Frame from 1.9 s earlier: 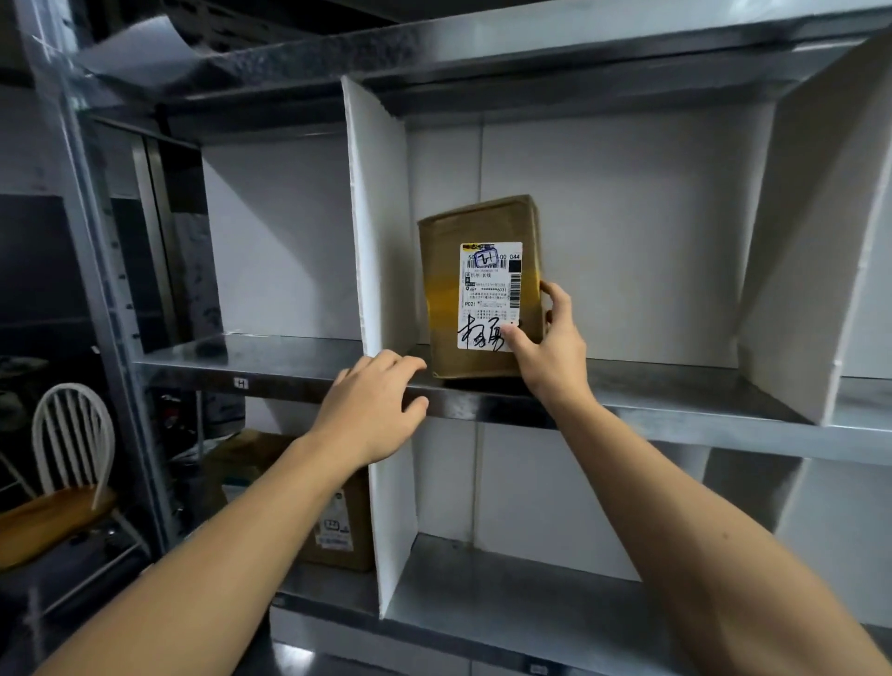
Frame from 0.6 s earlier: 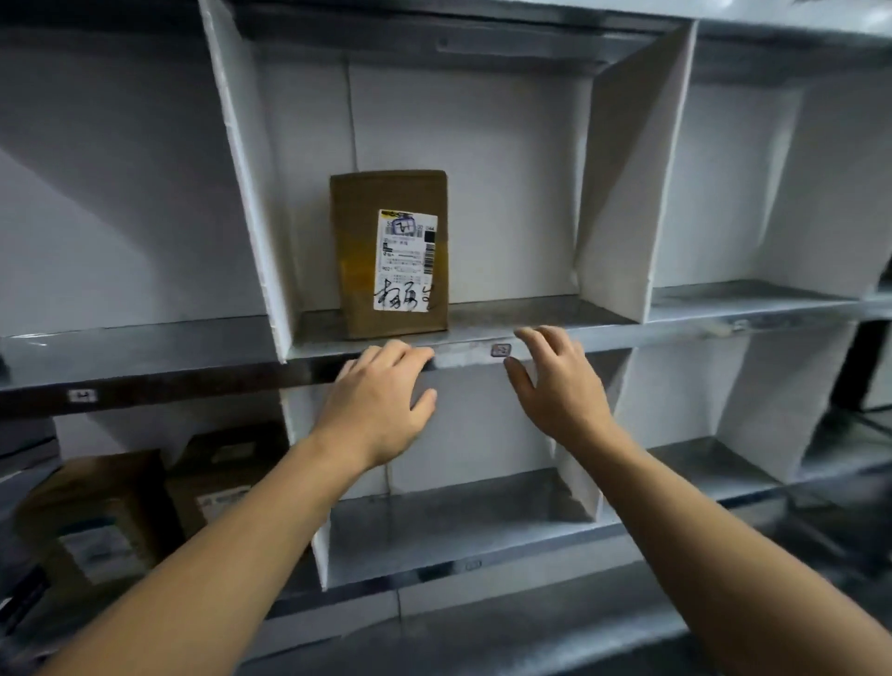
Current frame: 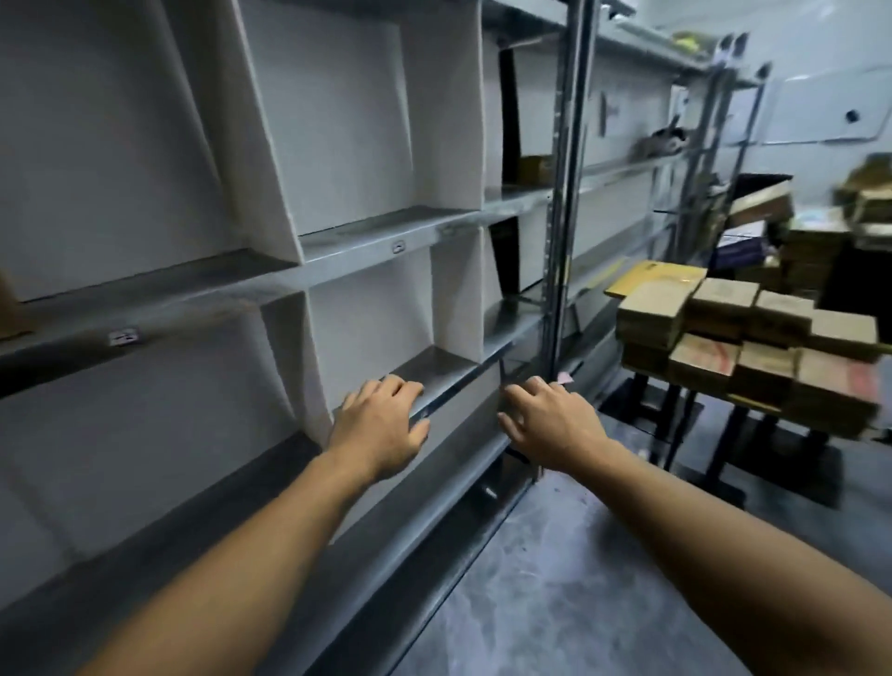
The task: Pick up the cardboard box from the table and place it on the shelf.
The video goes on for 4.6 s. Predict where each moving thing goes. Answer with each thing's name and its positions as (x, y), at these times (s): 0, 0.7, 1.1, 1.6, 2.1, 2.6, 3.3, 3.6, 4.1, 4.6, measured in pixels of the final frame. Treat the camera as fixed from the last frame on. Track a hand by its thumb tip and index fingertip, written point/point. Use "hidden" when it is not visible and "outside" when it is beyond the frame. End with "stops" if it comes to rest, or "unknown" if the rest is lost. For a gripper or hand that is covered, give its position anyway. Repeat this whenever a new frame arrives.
plain cardboard box with label marked 7786: (652, 309) (652, 309) (652, 309) (652, 309) (652, 309) (660, 290) (665, 277) (665, 272) (665, 281) (651, 282)
left hand: (429, 413)/(422, 382) (730, 356)/(718, 334) (717, 336)/(709, 321) (656, 293)/(652, 284) (637, 306)/(629, 299) (651, 297)/(643, 285) (662, 281)/(646, 277) (676, 282)/(659, 270) (667, 280)/(652, 272) (653, 289)/(626, 288)
right hand: (496, 413)/(507, 395) (802, 370)/(809, 360) (773, 345)/(780, 338) (688, 300)/(695, 298) (664, 308)/(669, 304) (676, 293)/(683, 288) (701, 287)/(698, 276) (699, 275)/(694, 266) (693, 285)/(700, 273) (698, 285)/(696, 269)

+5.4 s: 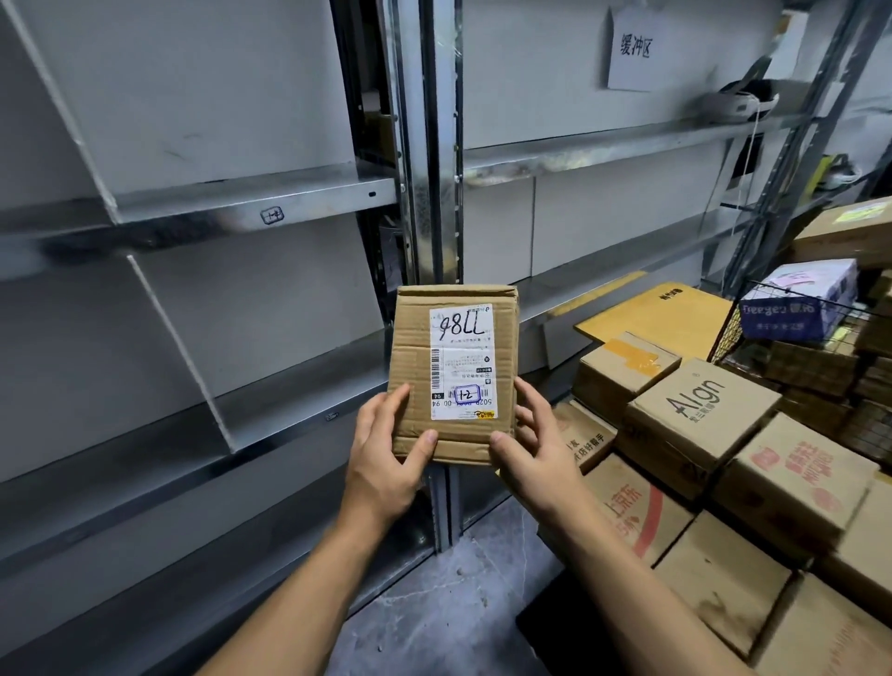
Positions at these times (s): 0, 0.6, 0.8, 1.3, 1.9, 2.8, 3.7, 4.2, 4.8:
plain cardboard box with label marked 7786: (454, 374) (326, 380) (241, 397) outside hidden hidden outside outside outside
left hand: (432, 432)/(408, 387) (295, 461)/(272, 401) (190, 485)/(166, 417) outside unknown
right hand: (486, 438)/(509, 375) (361, 431)/(396, 374) (291, 451)/(322, 389) outside outside outside outside outside outside

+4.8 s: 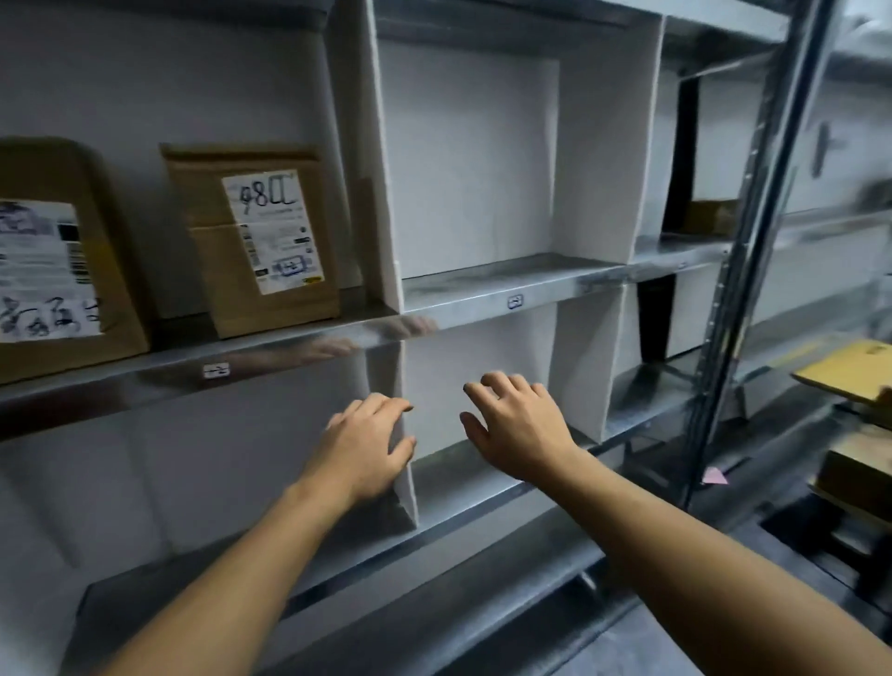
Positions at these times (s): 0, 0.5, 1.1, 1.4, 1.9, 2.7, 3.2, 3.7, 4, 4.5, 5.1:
left hand: (413, 432)/(411, 399) (755, 449)/(743, 418) outside outside outside outside outside outside outside outside outside
right hand: (467, 418)/(477, 399) (831, 479)/(838, 456) outside outside outside outside outside outside outside outside outside

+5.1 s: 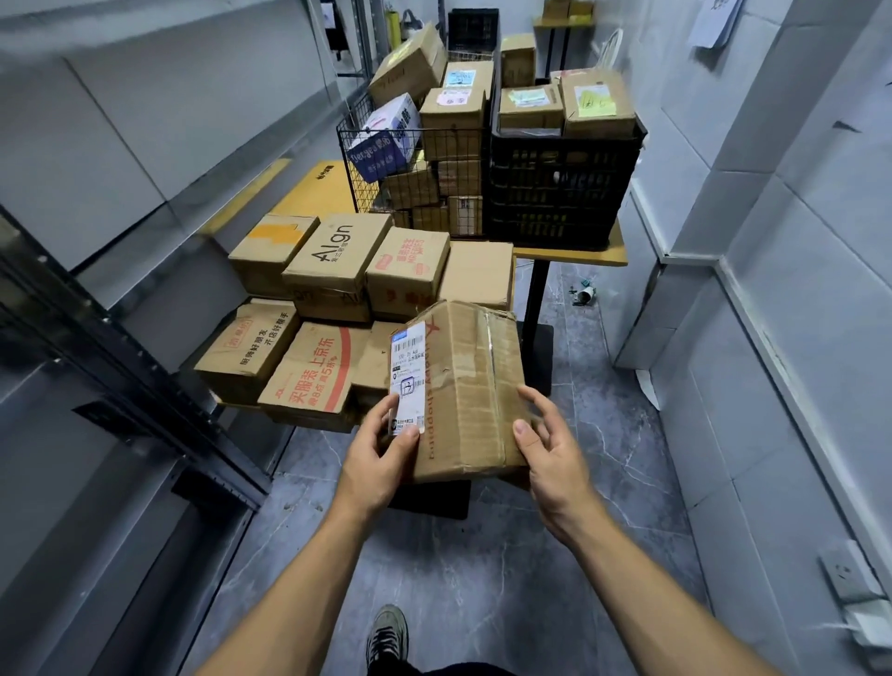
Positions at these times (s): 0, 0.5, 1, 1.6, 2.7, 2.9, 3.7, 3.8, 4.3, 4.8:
cardboard box with red Happy shopping print: (457, 392) (372, 421) (173, 499) outside hidden hidden hidden hidden hidden hidden
left hand: (423, 426)/(399, 392) (349, 468)/(321, 427) (161, 576)/(111, 529) outside unknown
right hand: (513, 425)/(513, 389) (413, 445)/(422, 393) (225, 515)/(247, 447) outside unknown

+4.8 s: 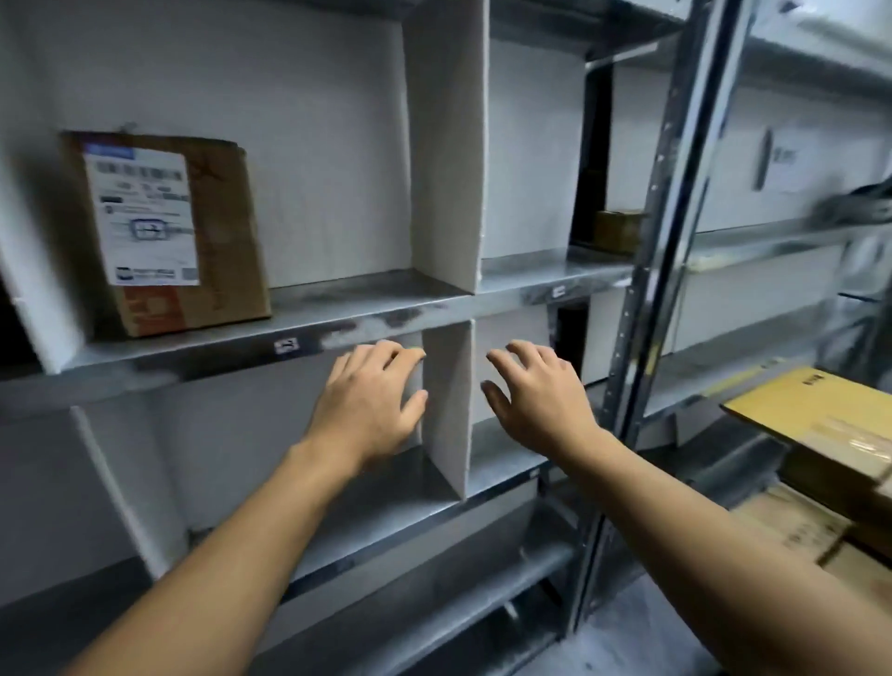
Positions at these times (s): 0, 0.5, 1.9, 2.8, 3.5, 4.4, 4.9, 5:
left hand: (421, 393)/(415, 359) (754, 521)/(747, 476) outside outside outside outside outside outside
right hand: (488, 390)/(497, 371) (837, 588)/(848, 565) outside outside outside outside outside outside

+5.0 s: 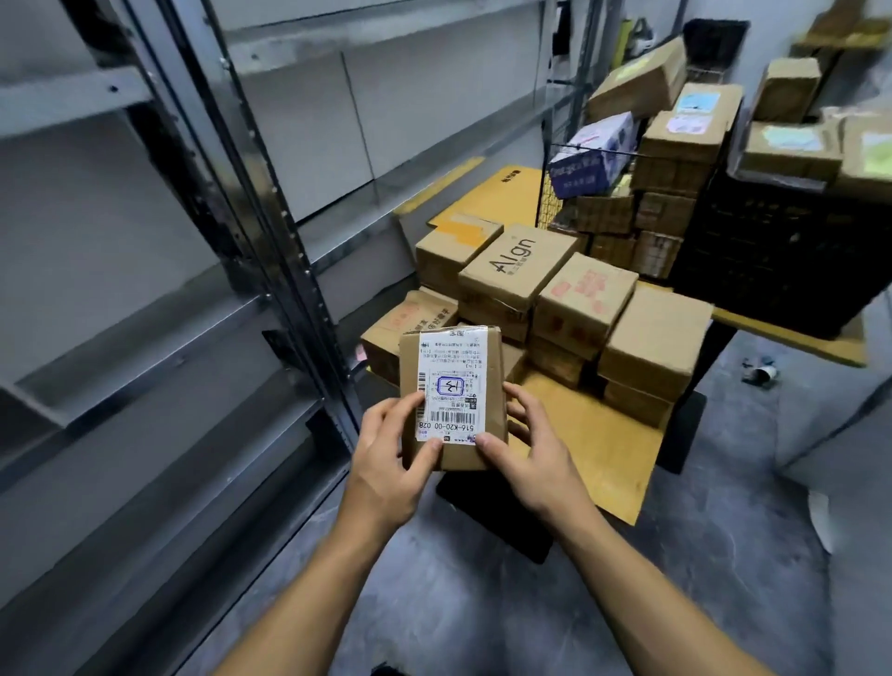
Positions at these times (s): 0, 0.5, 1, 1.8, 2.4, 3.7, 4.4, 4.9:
small stained cardboard box with white label: (453, 397) (176, 429) outside outside outside outside outside hidden
left hand: (436, 439)/(422, 392) (174, 495)/(139, 441) outside outside outside outside outside/(7, 451) (366, 404)/(367, 373)
right hand: (475, 439)/(498, 385) (208, 451)/(231, 383) outside outside outside outside (127, 472)/(163, 437) (434, 423)/(450, 395)

